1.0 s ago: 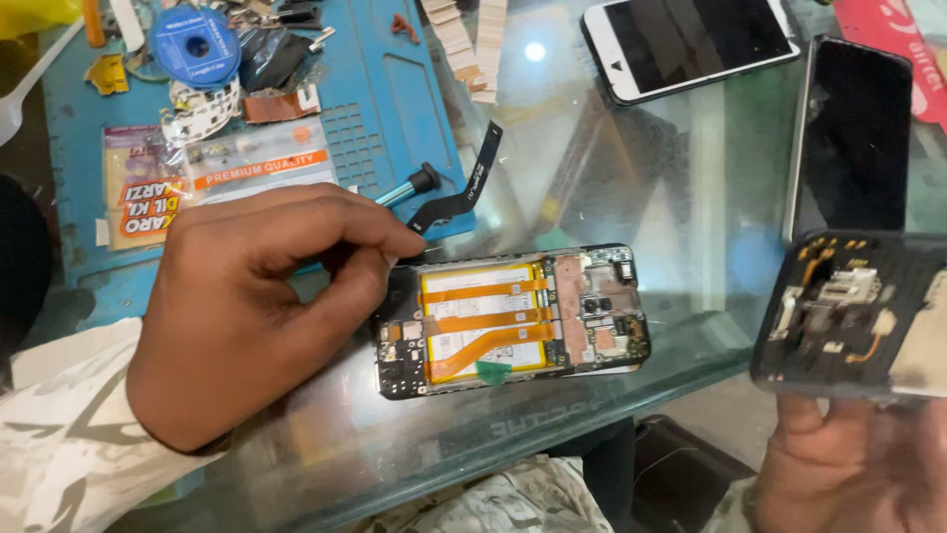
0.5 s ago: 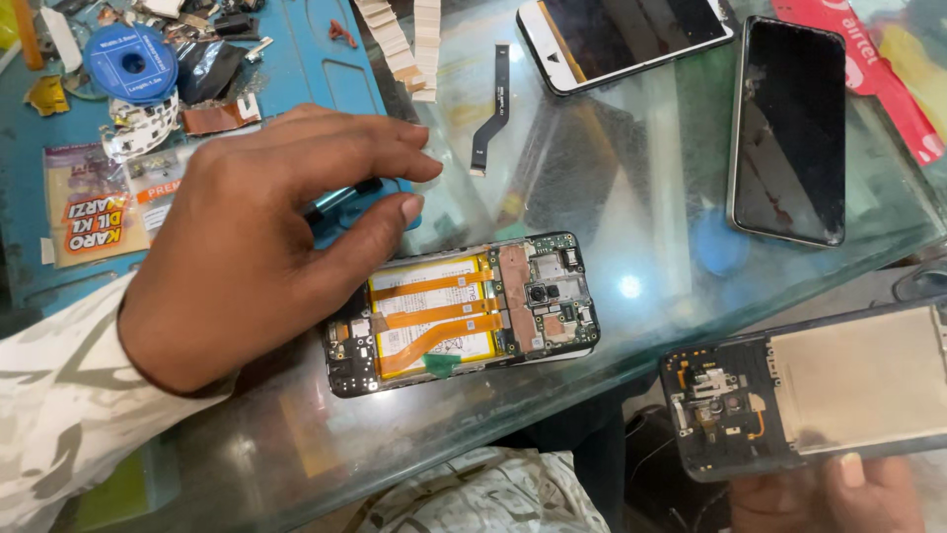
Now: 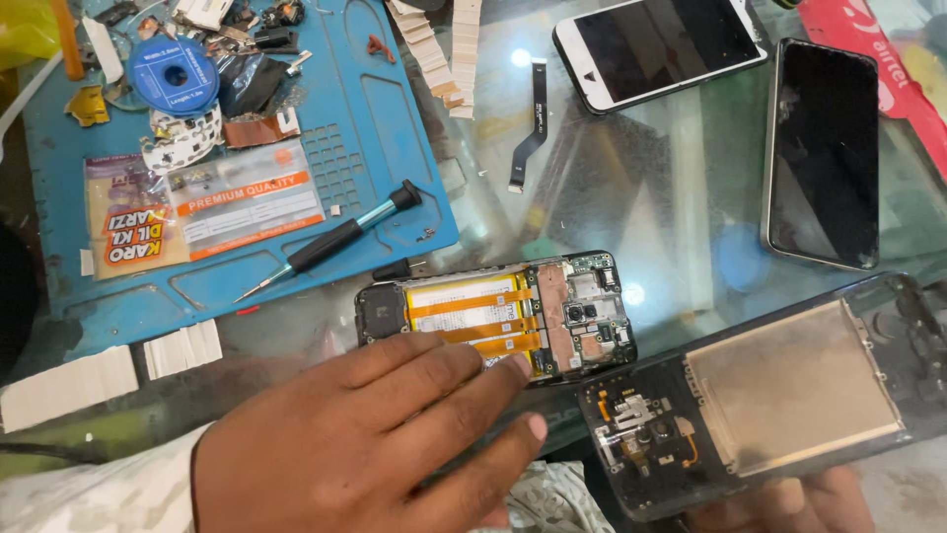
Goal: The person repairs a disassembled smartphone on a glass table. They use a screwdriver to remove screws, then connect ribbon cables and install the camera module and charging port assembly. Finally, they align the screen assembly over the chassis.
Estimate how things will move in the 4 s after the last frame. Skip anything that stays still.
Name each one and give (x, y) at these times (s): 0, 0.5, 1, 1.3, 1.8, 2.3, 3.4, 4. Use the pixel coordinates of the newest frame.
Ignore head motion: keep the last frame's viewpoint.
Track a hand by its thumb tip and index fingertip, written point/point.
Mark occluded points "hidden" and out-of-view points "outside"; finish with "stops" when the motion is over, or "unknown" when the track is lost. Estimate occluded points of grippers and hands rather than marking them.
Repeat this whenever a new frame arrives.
black phone housing frame with metal plate: (769, 395) (773, 369) (762, 319) (749, 281) (640, 133) (668, 122) (654, 121) (674, 121)
left hand: (502, 485)/(521, 398) (569, 281)/(532, 178) (371, 215)/(300, 82) (252, 251)/(184, 142) (418, 346)/(387, 212) (331, 296)/(342, 211) (395, 377)/(437, 285) (424, 373)/(415, 318)
right hand: (781, 445)/(769, 368) (784, 442)/(782, 339) (759, 406)/(763, 337) (791, 347)/(765, 317) (657, 209)/(643, 178) (680, 203)/(664, 143) (708, 196)/(657, 158) (718, 184)/(673, 119)

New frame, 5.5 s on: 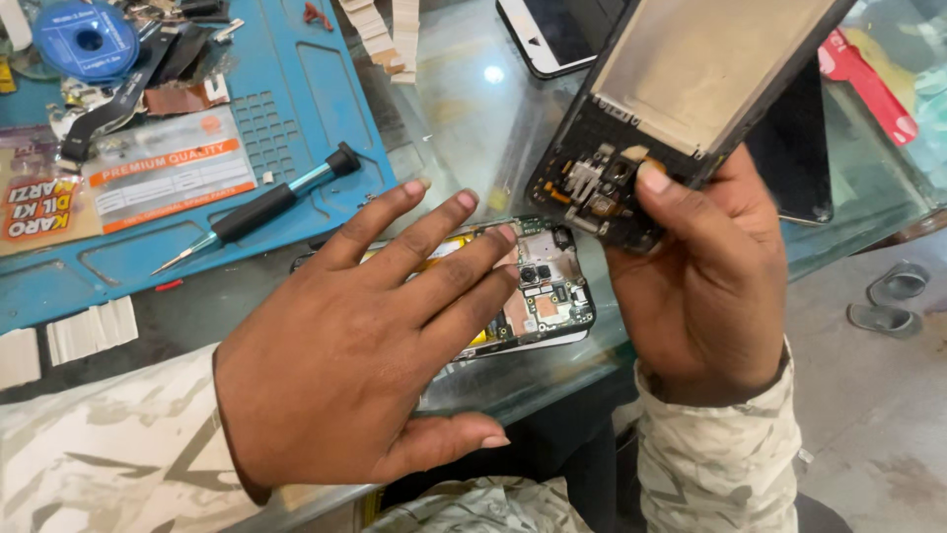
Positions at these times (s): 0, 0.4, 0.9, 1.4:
black phone housing frame with metal plate: (688, 81) (719, 72) (702, 83) (681, 159)
left hand: (501, 434)/(497, 270) (500, 465)/(502, 294) (493, 464)/(498, 302) (460, 402)/(483, 382)
right hand: (663, 174)/(657, 128) (693, 171)/(668, 120) (663, 192)/(639, 136) (621, 225)/(613, 178)

